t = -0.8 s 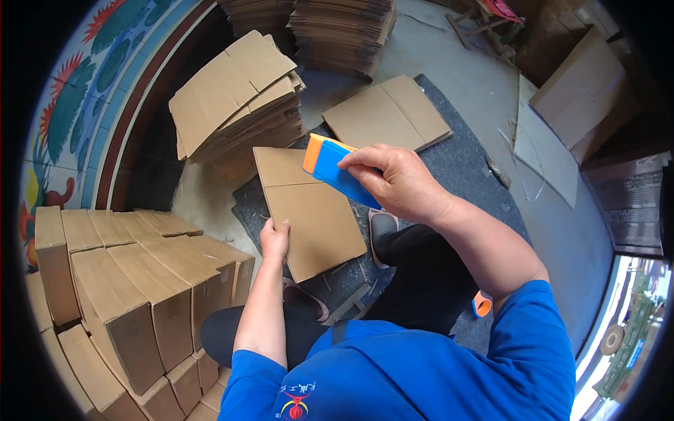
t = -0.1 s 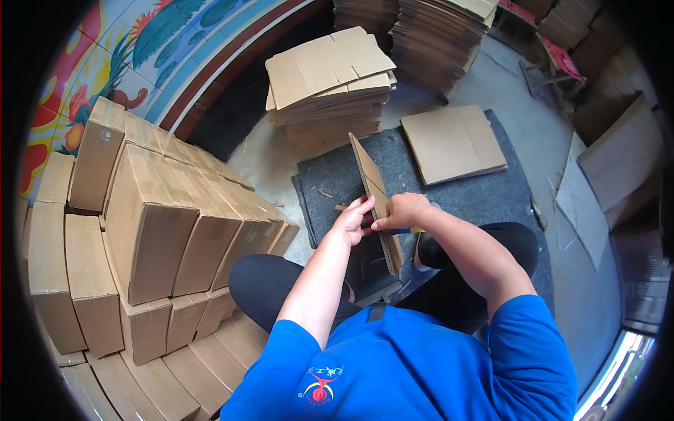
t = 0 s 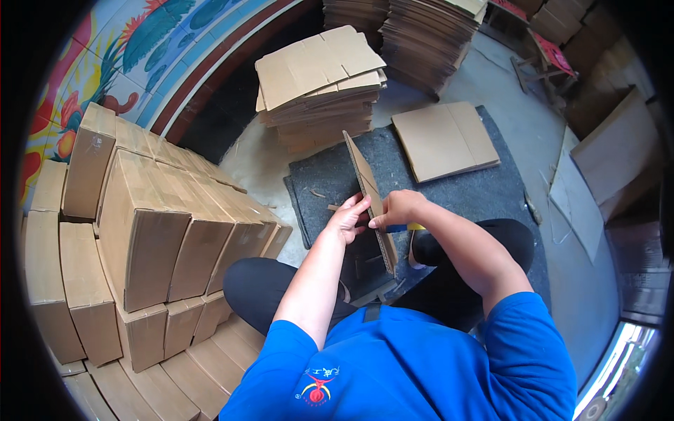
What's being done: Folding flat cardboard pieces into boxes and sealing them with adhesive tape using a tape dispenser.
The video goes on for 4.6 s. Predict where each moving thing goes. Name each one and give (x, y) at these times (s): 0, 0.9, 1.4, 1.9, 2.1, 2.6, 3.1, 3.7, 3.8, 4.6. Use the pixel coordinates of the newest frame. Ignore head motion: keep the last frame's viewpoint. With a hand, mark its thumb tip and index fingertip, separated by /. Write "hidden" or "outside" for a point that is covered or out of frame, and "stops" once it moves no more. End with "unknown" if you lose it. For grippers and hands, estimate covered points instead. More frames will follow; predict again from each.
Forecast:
brown cardboard box: (370, 198) (360, 206) (361, 204) (354, 205) (359, 205) (360, 210) (359, 205) (367, 201) (366, 203) (363, 209)
blue and orange tape dispenser: (402, 226) (414, 206) (413, 206) (412, 205) (411, 202) (413, 202) (413, 199) (414, 193) (413, 193) (426, 253)
left hand: (367, 196)/(365, 193) (340, 200)/(342, 189) (344, 234)/(349, 210) (360, 223)/(359, 222) (365, 183)/(365, 159) (376, 197)/(370, 178) (378, 267)/(372, 235) (378, 226)/(351, 199) (380, 230)/(352, 200) (364, 180)/(356, 180)
right hand: (370, 228)/(390, 221) (373, 206)/(378, 204) (388, 194)/(394, 194) (381, 196)/(390, 204) (381, 194)/(390, 203) (384, 193)/(393, 202) (381, 190)/(391, 201) (364, 201)/(375, 175) (364, 202)/(373, 175) (380, 264)/(385, 222)

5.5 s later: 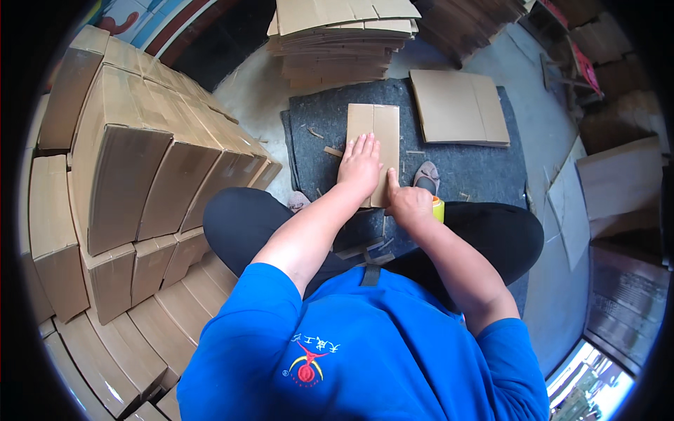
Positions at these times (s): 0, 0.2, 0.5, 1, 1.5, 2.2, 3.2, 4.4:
brown cardboard box: (373, 154) (373, 153) (370, 154) (375, 134) (374, 143) (374, 143) (373, 150) (375, 152)
blue and orange tape dispenser: (435, 208) (418, 175) (557, 146) (449, 107) (429, 110) (425, 120) (439, 126) (459, 103)
left hand: (380, 163)/(376, 140) (374, 155)/(372, 135) (364, 155)/(366, 153) (378, 133)/(375, 139) (364, 65)/(399, 91) (336, 117)/(339, 120) (379, 116)/(369, 119) (377, 68)/(390, 84)
right hand: (389, 210)/(394, 170) (416, 182)/(427, 150) (558, 166)/(584, 137) (475, 103)/(474, 99) (448, 102)/(450, 98) (435, 110)/(439, 110) (444, 119)/(450, 120) (480, 99)/(476, 98)

